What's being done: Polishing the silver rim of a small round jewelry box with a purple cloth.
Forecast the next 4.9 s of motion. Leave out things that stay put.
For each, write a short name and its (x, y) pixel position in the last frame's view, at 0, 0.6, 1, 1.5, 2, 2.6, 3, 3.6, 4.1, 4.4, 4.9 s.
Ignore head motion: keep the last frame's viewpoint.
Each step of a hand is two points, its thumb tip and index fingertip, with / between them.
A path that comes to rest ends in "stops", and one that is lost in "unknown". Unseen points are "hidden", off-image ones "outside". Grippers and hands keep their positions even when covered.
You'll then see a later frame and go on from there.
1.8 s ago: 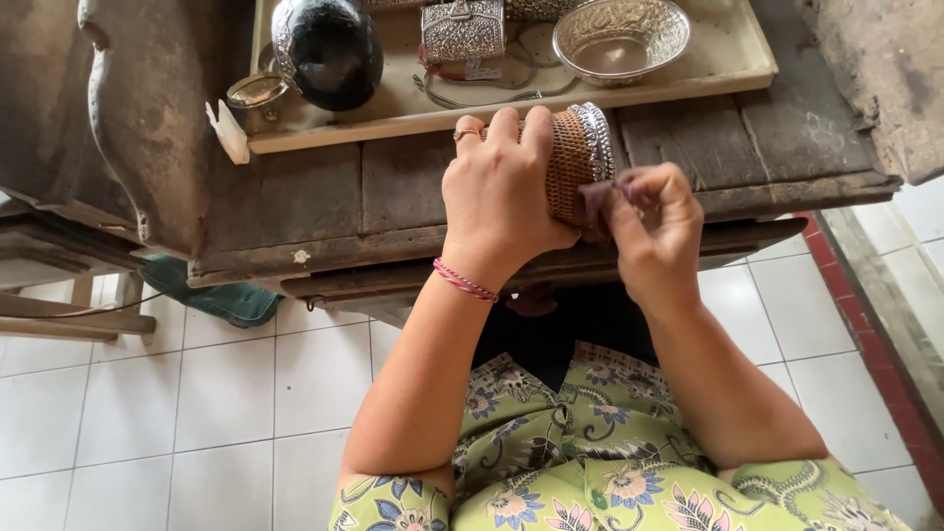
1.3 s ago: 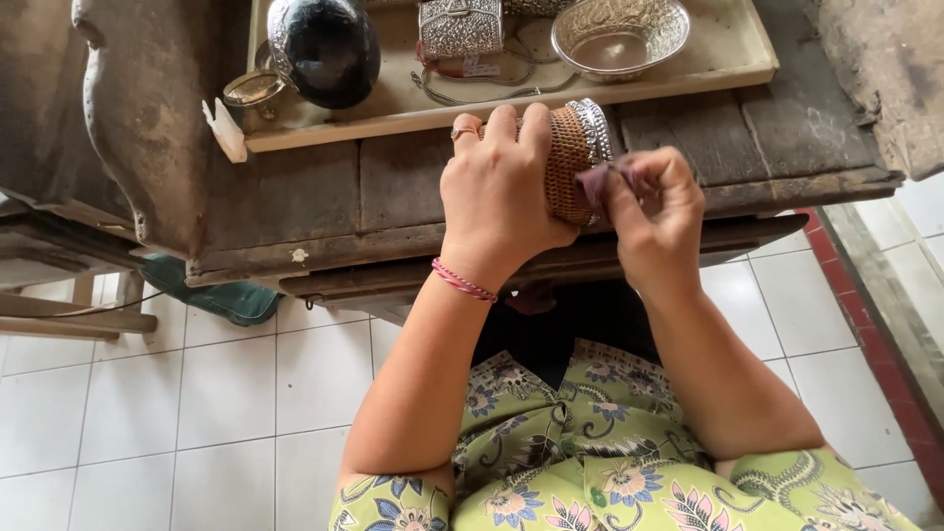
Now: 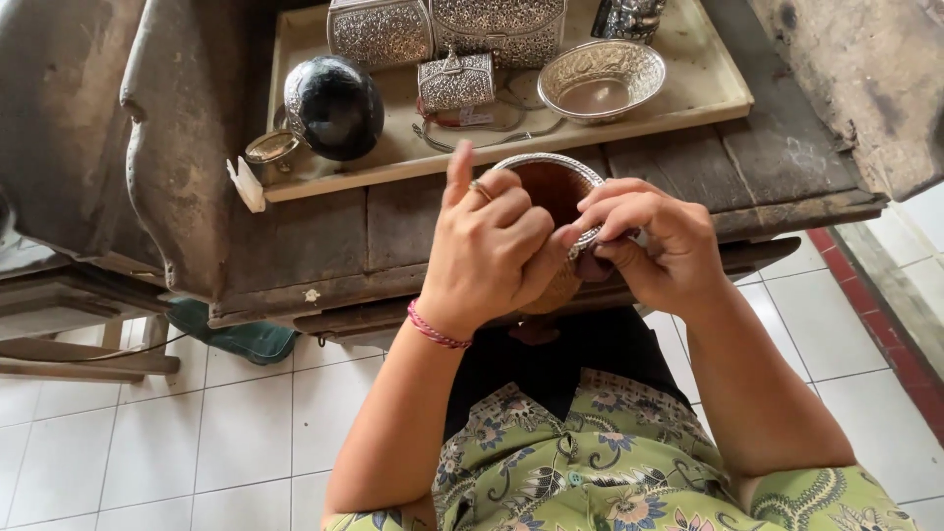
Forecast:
small purple cloth: (593, 265) (599, 209) (589, 234) (597, 224) (599, 228) (589, 202) (591, 212) (591, 230) (586, 245) (587, 205) (567, 180)
left hand: (576, 226)/(536, 243) (596, 281)/(534, 284) (601, 277)/(537, 286) (597, 272)/(538, 282) (600, 265)/(539, 282) (602, 262)/(538, 279) (595, 265)/(539, 276) (596, 263)/(535, 270) (592, 256)/(538, 265) stops
right hand: (585, 243)/(595, 242) (598, 185)/(602, 193) (597, 212)/(611, 214) (608, 200)/(627, 211) (611, 206)/(629, 218) (597, 178)/(594, 166) (600, 191)/(604, 189) (607, 209)/(619, 212) (603, 225)/(625, 240) (600, 186)/(612, 190) (560, 168)/(558, 161)

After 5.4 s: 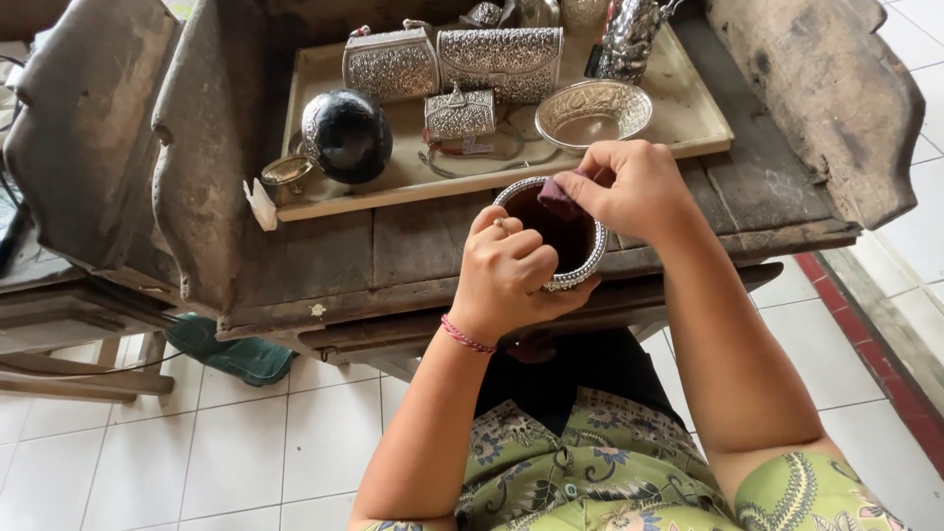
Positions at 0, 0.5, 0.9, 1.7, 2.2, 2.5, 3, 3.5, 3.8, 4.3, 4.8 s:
small purple cloth: (556, 198) (544, 194) (555, 193) (516, 196) (518, 181) (574, 210) (573, 208) (539, 284) (577, 264) (545, 282) (533, 277)
left hand: (590, 268)/(534, 279) (584, 271)/(533, 278) (587, 274)/(536, 278) (559, 300)/(503, 197) (556, 304)/(503, 201) (557, 298)/(501, 196) (558, 296)/(494, 204) (556, 290)/(498, 200) (557, 291)/(495, 200) (555, 287)/(499, 198) (553, 281)/(499, 197)
right hand: (568, 182)/(576, 185) (545, 179)/(560, 182) (549, 192)/(543, 181) (505, 198)/(502, 182) (510, 165)/(514, 168) (571, 189)/(587, 215) (563, 200)/(563, 185) (546, 284)/(546, 274) (590, 256)/(592, 252) (552, 286)/(560, 277) (535, 280)/(550, 276)

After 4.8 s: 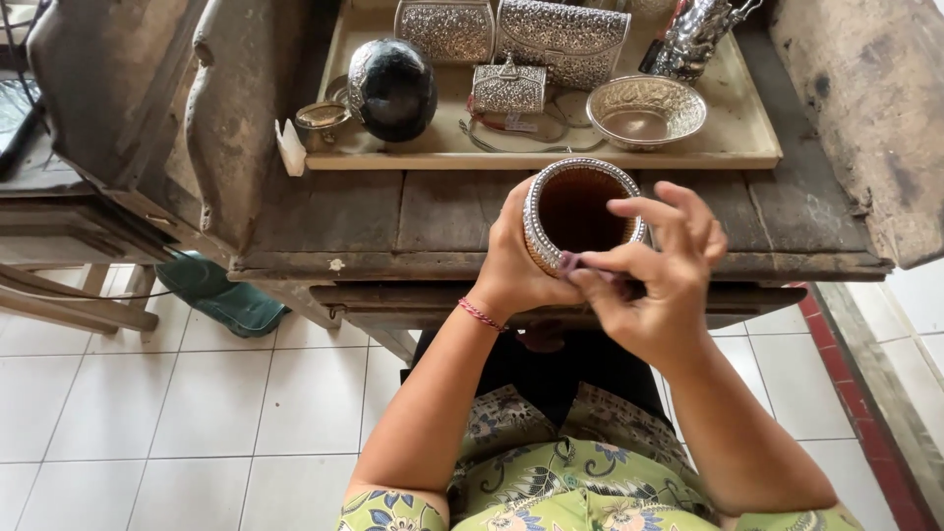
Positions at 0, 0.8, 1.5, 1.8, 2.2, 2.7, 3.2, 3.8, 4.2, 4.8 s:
small purple cloth: (572, 264) (526, 231) (622, 203) (624, 195) (630, 210) (631, 202) (630, 198) (565, 273) (603, 270) (591, 280)
left hand: (588, 272)/(549, 177) (584, 263)/(544, 181) (591, 281)/(542, 179) (597, 282)/(541, 175) (595, 287)/(544, 180) (595, 283)/(542, 180) (601, 282)/(545, 180) (595, 276)/(548, 176) (598, 282)/(546, 174) (607, 272)/(537, 191)
right hand: (573, 267)/(590, 265) (534, 231)/(545, 244) (630, 190)/(644, 196) (626, 183)/(639, 184) (633, 211)/(647, 205) (638, 183)/(646, 207) (630, 176)/(645, 198) (567, 276)/(577, 259) (602, 269)/(608, 258) (589, 279)/(605, 288)

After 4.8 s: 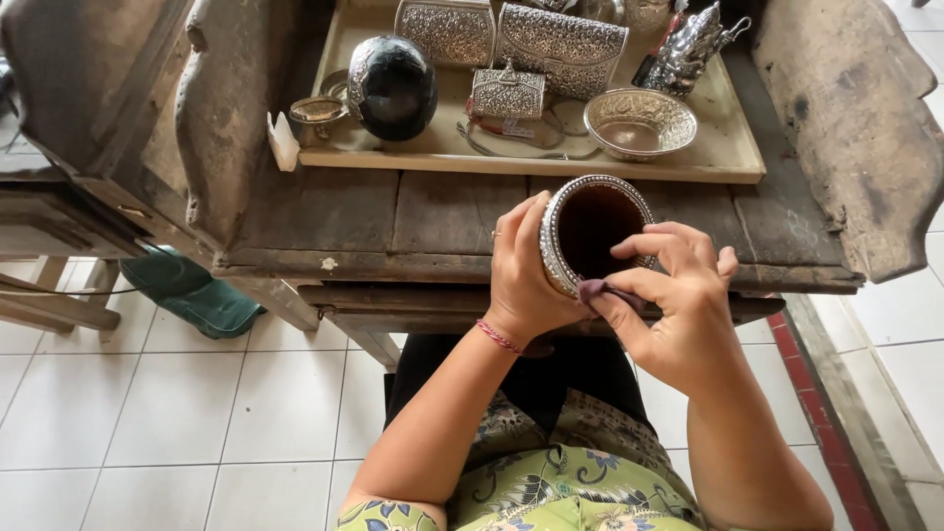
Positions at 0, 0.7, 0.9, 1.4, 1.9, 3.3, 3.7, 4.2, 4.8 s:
round woven box with silver rim: (590, 240) (617, 265) (626, 272) (636, 272) (630, 267) (617, 260) stops
small purple cloth: (594, 291) (620, 321) (635, 331) (632, 335) (614, 324) (616, 308) (630, 300) (620, 246) (614, 266)
left hand: (610, 283)/(544, 201) (635, 329)/(626, 196) (657, 323)/(636, 219) (638, 315)/(644, 246) (627, 312)/(618, 239) (614, 299)/(610, 233) (636, 284)/(617, 234) (639, 285)/(622, 235) (624, 291)/(623, 237)
right hand: (593, 289)/(608, 299) (617, 324)/(629, 325) (634, 337)/(635, 336) (622, 334)/(633, 344) (603, 327)/(610, 326) (606, 309)/(624, 308) (637, 314)/(619, 320) (615, 265)/(629, 269) (608, 287)/(632, 275)

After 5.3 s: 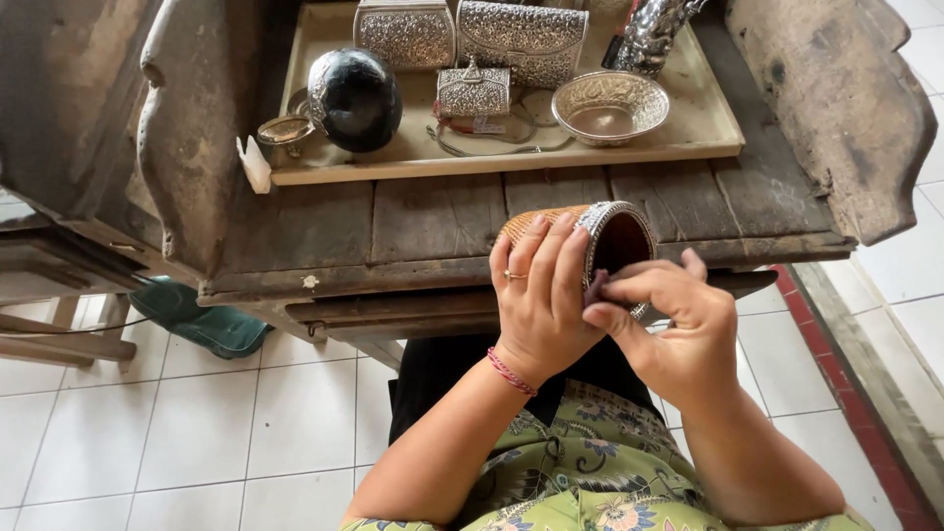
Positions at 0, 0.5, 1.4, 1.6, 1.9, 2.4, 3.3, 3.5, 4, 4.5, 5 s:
round woven box with silver rim: (580, 258) (589, 243) (570, 230) (576, 236) (584, 242) (581, 258) (595, 260) (592, 257) (594, 256) (591, 255) (579, 253)
small purple cloth: (597, 286) (600, 283) (589, 269) (598, 273) (570, 271) (587, 245) (594, 222) (624, 193) (619, 193) (627, 193) (632, 249)
left hand: (603, 280)/(583, 228) (603, 265)/(564, 195) (592, 263)/(522, 184) (604, 268)/(535, 188) (578, 258)/(555, 201) (605, 275)/(579, 225) (629, 284)/(585, 228) (630, 283)/(569, 216) (633, 297)/(579, 210) (624, 298)/(574, 206) (613, 292)/(547, 204)
right hand: (586, 309)/(602, 301) (592, 309)/(607, 295) (586, 289)/(593, 281) (602, 293)/(604, 283) (563, 290)/(578, 282) (577, 262)/(597, 260) (581, 233)/(605, 234) (617, 207)/(637, 204) (610, 211)/(628, 201) (619, 207)/(636, 206) (632, 246)/(654, 255)

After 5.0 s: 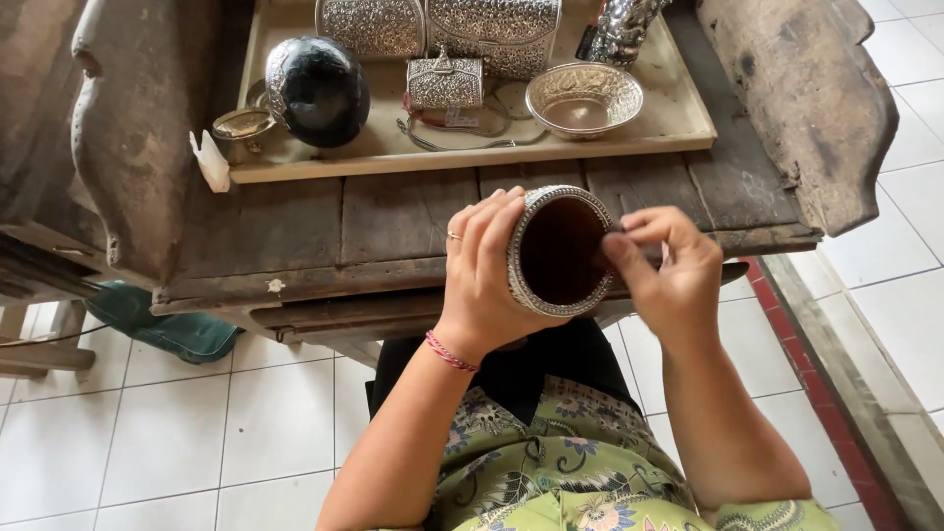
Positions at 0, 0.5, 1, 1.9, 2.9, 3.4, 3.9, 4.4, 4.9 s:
round woven box with silver rim: (556, 251) (545, 240) (550, 237) (549, 223) (551, 228) (555, 228) (557, 248) stops
small purple cloth: (609, 245) (586, 286) (574, 285) (569, 267) (607, 255) (604, 237) (602, 233) (610, 249) (614, 263)
left hand: (591, 290)/(522, 200) (580, 279)/(495, 191) (592, 279)/(506, 188) (581, 252)/(511, 172) (558, 282)/(528, 172) (560, 268)/(540, 179) (554, 279)/(561, 204) (551, 287)/(559, 205) (551, 289)/(548, 201)
right hand: (609, 241)/(630, 250) (576, 288)/(605, 296) (568, 303)/(582, 280) (560, 279)/(581, 273) (605, 254)/(623, 253) (584, 230)/(606, 240) (594, 229)/(600, 248) (611, 246)/(605, 265) (606, 269)/(610, 272)

